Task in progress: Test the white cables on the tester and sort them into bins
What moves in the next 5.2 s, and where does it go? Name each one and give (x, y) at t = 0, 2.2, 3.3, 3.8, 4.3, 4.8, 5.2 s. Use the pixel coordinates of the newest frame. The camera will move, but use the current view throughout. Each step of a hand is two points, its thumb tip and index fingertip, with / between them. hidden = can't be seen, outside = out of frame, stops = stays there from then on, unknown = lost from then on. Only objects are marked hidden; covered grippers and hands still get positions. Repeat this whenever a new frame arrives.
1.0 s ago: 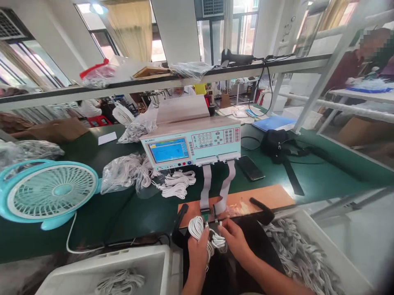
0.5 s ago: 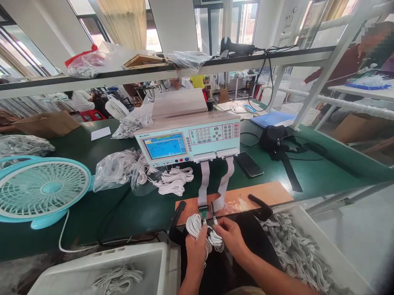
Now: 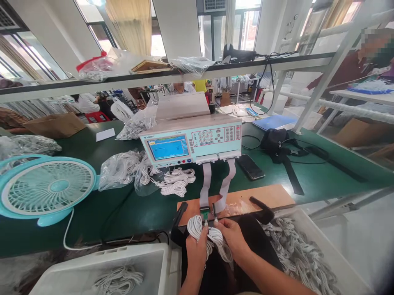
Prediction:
coiled white cable: (217, 238) (219, 254) hidden hidden hidden hidden hidden
coiled white cable: (195, 226) hidden (231, 250) (225, 248) (220, 244) (219, 242) (218, 238)
coiled white cable: (207, 250) hidden hidden hidden (211, 260) (208, 263) (208, 258)
right hand: (215, 223)/(218, 230) (217, 234)/(221, 242) (231, 234)/(232, 241) (219, 229)/(220, 235) (216, 225)/(218, 231) (215, 224)/(218, 229) (215, 220)/(216, 226)

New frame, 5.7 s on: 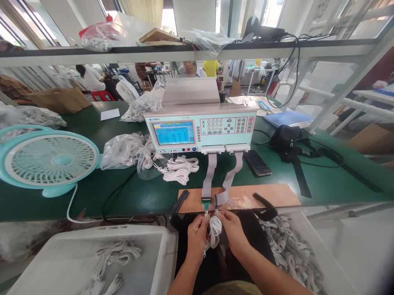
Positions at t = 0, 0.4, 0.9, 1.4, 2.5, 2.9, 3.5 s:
coiled white cable: (206, 245) (210, 250) (216, 257) (221, 264) (222, 238) (220, 238) (215, 233)
left hand: (209, 215)/(210, 226) (210, 212)/(210, 223) (212, 212)/(208, 224) (206, 218)/(211, 223) (218, 232)/(219, 229) (215, 224)/(216, 232) (209, 216)/(211, 225)
right hand: (216, 212)/(215, 217) (215, 213)/(213, 218) (214, 216)/(216, 223) (268, 245)/(268, 245) (218, 216)/(219, 225) (216, 215)/(218, 225) (215, 213)/(215, 221)

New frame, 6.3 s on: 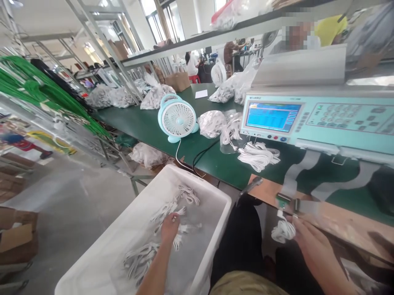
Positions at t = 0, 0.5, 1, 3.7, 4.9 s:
coiled white cable: (283, 231) (291, 234) (297, 239) hidden hidden
coiled white cable: hidden hidden (280, 231) (297, 235) (296, 236)
right hand: (294, 222)/(291, 219) (301, 220)/(293, 226) (299, 224)/(294, 232) unknown

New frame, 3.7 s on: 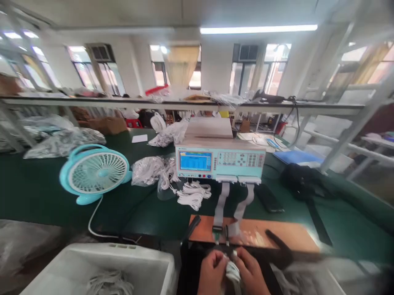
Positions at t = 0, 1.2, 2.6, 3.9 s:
coiled white cable: (233, 273) (230, 275) outside hidden
coiled white cable: hidden outside outside (237, 286)
left hand: (232, 263)/(229, 270) (224, 253)/(224, 269) (227, 261)/(233, 271) (229, 264)/(229, 278)

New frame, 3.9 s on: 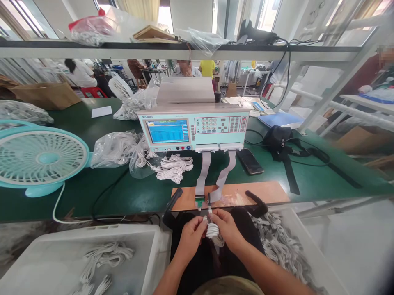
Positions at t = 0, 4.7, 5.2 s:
left hand: (207, 220)/(208, 228) (203, 209)/(201, 216) (203, 207)/(201, 217)

